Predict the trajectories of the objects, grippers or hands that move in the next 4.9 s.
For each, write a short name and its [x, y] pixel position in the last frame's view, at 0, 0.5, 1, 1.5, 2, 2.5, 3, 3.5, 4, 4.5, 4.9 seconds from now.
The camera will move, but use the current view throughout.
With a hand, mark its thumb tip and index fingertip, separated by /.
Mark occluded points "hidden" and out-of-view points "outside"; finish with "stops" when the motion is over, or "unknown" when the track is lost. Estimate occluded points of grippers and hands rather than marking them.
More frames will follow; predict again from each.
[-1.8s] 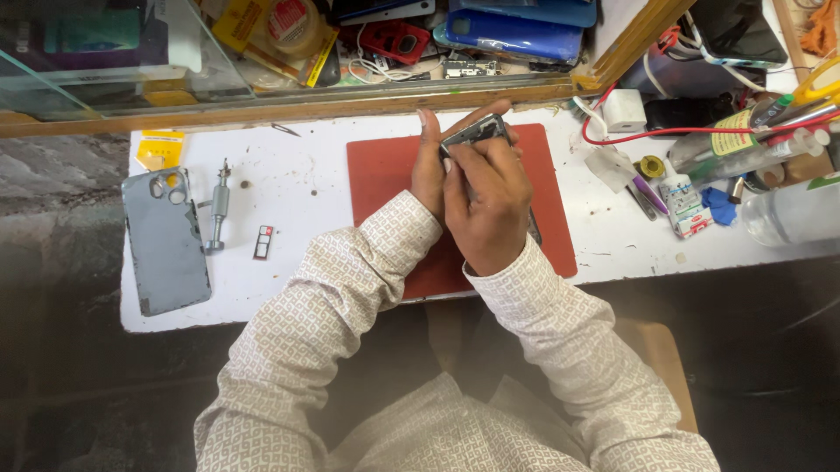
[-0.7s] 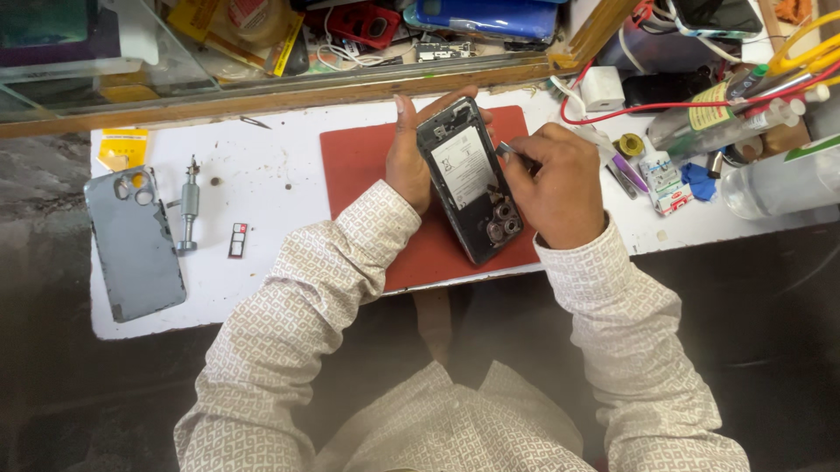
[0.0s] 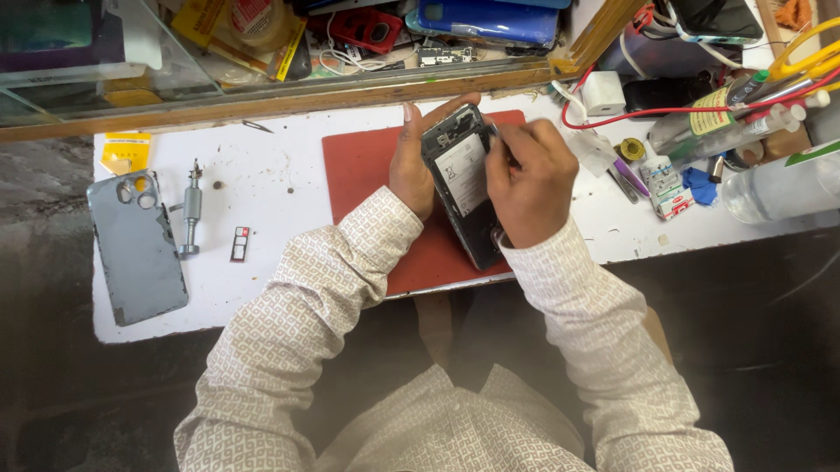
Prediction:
black smartphone without back cover: [470, 186] [471, 186] [462, 177] [473, 179] [471, 179] [470, 180] [466, 177] [464, 174] [474, 174] [460, 203] [464, 210]
small thin metal blade: [492, 131] [501, 155] [474, 106] [512, 168] [508, 161] [519, 190] [495, 144] [493, 139] [534, 191] [547, 192] [545, 159]
left hand: [401, 105]/[475, 97] [401, 107]/[476, 95] [401, 99]/[466, 90] [404, 109]/[471, 93] [403, 107]/[469, 93] [411, 108]/[467, 94] [414, 108]/[463, 91] [411, 111]/[458, 89] [425, 111]/[463, 88] [406, 205]/[397, 171] [439, 236]/[442, 214]
right hand: [498, 141]/[499, 129] [506, 163]/[509, 153] [479, 114]/[482, 103] [518, 173]/[519, 163] [516, 169]/[517, 156] [526, 199]/[526, 185] [502, 154]/[502, 140] [501, 148]/[501, 138] [543, 198]/[543, 191] [547, 200]/[543, 199] [545, 165]/[543, 161]

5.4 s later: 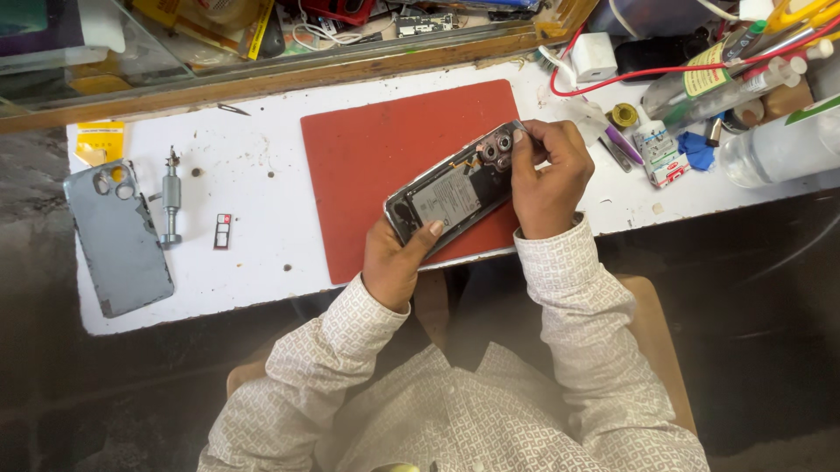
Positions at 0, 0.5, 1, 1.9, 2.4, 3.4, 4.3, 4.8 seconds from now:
small thin metal blade: [516, 127] [480, 144] [461, 156] [491, 133] [433, 168] [506, 119] [476, 138] [505, 117]
right hand: [519, 131]/[521, 126] [490, 154]/[490, 139] [469, 164]/[468, 151] [495, 141]/[497, 127] [439, 183]/[438, 166] [511, 126]/[513, 117] [480, 140]/[480, 137] [508, 125]/[511, 115]

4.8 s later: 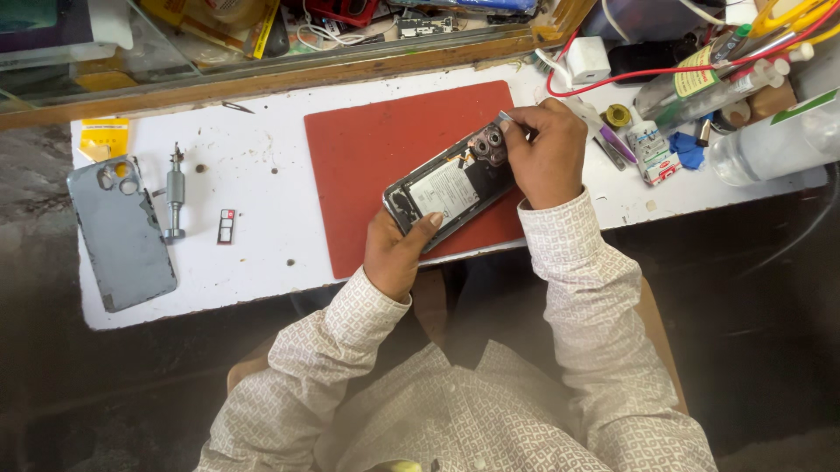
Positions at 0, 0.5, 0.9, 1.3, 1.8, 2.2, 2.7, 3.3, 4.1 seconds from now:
small thin metal blade: [504, 117] [400, 184] [432, 174] [464, 164] [502, 152] [440, 181] [429, 184] [450, 178] [438, 177]
left hand: [436, 216]/[438, 194] [428, 213]/[431, 208] [427, 218]/[427, 199] [428, 213]/[428, 194] [437, 213]/[422, 187] [439, 222]/[430, 188] stops
right hand: [507, 124]/[509, 115] [410, 197]/[409, 185] [417, 219]/[397, 201] [413, 206]/[402, 196] [505, 150]/[508, 147] [446, 194]/[447, 180] [437, 191]/[437, 179] [454, 185]/[456, 174] [441, 187]/[441, 176]

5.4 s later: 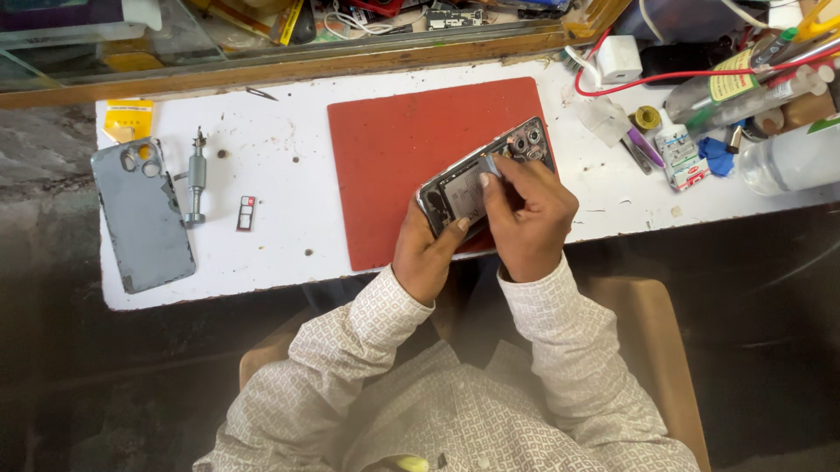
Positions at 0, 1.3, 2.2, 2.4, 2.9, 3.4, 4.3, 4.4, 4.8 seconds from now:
black smartphone without back cover: [487, 180] [485, 177] [481, 181] [497, 196] [566, 163] [589, 159] [558, 169] [557, 167] [553, 182]
small thin metal blade: [492, 165] [435, 192] [587, 150] [600, 148] [651, 132] [683, 139] [658, 132] [656, 132] [648, 135]
left hand: [461, 221]/[450, 183] [449, 216]/[448, 190] [455, 217]/[449, 181] [458, 223]/[457, 186] [367, 170]/[364, 147] [315, 164]/[318, 151] [350, 165]/[354, 164] [366, 162]/[373, 171] [358, 219]/[354, 206]
right hand: [490, 178]/[497, 160] [447, 202]/[445, 183] [582, 158]/[583, 154] [589, 154]/[586, 154] [640, 137]/[639, 135] [674, 145]/[663, 146] [652, 139]/[645, 140] [649, 141]/[644, 140] [641, 144]/[636, 143]

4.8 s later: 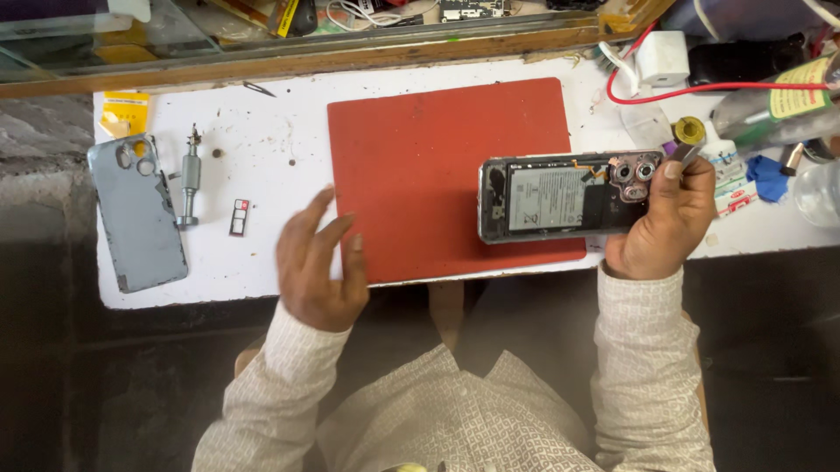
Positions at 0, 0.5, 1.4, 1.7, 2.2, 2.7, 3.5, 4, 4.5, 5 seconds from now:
black smartphone without back cover: [571, 198] [574, 203] [544, 218] [532, 331] [487, 254] [455, 142] [483, 133] [487, 115] [485, 124] [489, 122]
small thin metal blade: [686, 155] [685, 152] [661, 155] [648, 202] [628, 105] [616, 129] [606, 140] stops
left hand: [352, 232]/[348, 218] [321, 279]/[288, 242] [329, 235]/[312, 217] [360, 268]/[404, 243] [426, 176]/[527, 186] [388, 84]/[473, 71] [468, 98]/[437, 48] [455, 91]/[468, 63] [448, 90]/[458, 73] [445, 91]/[462, 79]
right hand: [676, 164]/[671, 162] [667, 163]/[666, 161] [654, 163]/[652, 152] [637, 228]/[632, 221] [614, 125]/[609, 118] [613, 137]/[612, 123] [523, 189]/[544, 129] [512, 128]/[490, 99] [478, 158]/[498, 93] [459, 173]/[509, 86]

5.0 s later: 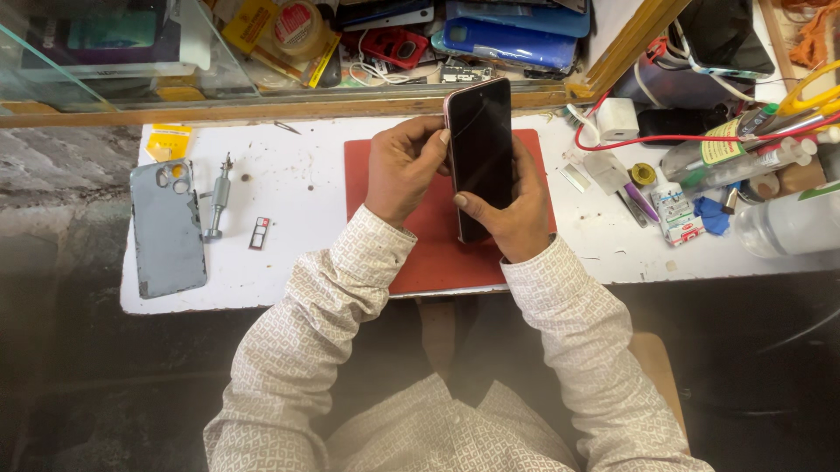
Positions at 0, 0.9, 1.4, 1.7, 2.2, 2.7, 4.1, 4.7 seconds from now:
black smartphone without back cover: [480, 159] [478, 154] [477, 152] [477, 153] [474, 155] [467, 161] [458, 178] [450, 191]
left hand: [445, 132]/[459, 125] [439, 135]/[444, 126] [435, 127]/[449, 124] [433, 122]/[445, 126] [423, 123]/[438, 114] [416, 126]/[432, 146] [421, 146]/[438, 137] [425, 151]/[436, 134]
right hand: [456, 197]/[496, 132] [448, 204]/[509, 132] [449, 202]/[519, 133] [447, 203]/[519, 135] [445, 206]/[513, 134] [443, 216]/[506, 137] [441, 221]/[493, 151] [439, 224]/[483, 158]

